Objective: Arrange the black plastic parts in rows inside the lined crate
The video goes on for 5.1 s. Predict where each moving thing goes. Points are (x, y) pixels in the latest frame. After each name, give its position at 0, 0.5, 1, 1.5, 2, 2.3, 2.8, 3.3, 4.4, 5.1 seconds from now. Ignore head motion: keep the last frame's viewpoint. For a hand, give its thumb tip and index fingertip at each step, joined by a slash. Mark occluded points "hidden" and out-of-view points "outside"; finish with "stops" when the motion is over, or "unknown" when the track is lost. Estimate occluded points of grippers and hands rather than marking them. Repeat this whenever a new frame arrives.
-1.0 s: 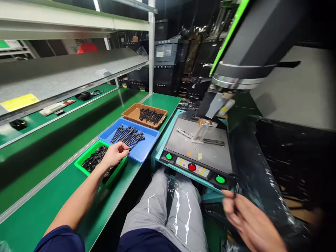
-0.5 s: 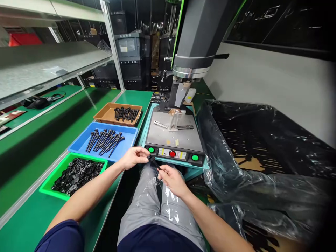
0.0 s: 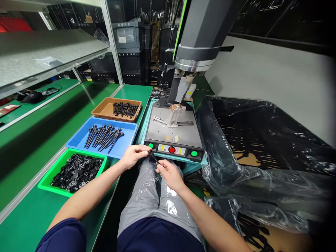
black plastic rod: (156, 160) (158, 159) (172, 149) (182, 134) (178, 113) (175, 113) (175, 114) (177, 113) (174, 115) (174, 115)
small black plastic cap: (151, 153) (157, 151) (170, 142) (180, 123) (180, 104) (179, 104) (178, 105) (178, 104) hidden hidden
clear plastic film sheet: (160, 196) (160, 196) (160, 196) (160, 196) (160, 196) (160, 196) (160, 196) (160, 196) (160, 196) (176, 159)
left hand: (148, 154)/(149, 151) (155, 152)/(155, 149) (171, 149)/(171, 141) (183, 122)/(178, 121) (180, 105)/(179, 104) (178, 105)/(178, 105) (176, 107)/(178, 106) (175, 105)/(175, 102) (151, 156)/(151, 161) (148, 152)/(148, 147)
right hand: (158, 165)/(156, 165) (163, 165)/(159, 166) (176, 156)/(173, 156) (186, 145)/(188, 137) (189, 155)/(188, 149) (191, 156)/(189, 151) (199, 161)/(196, 155) (200, 170)/(197, 166) (186, 163)/(186, 167) (204, 164)/(203, 166)

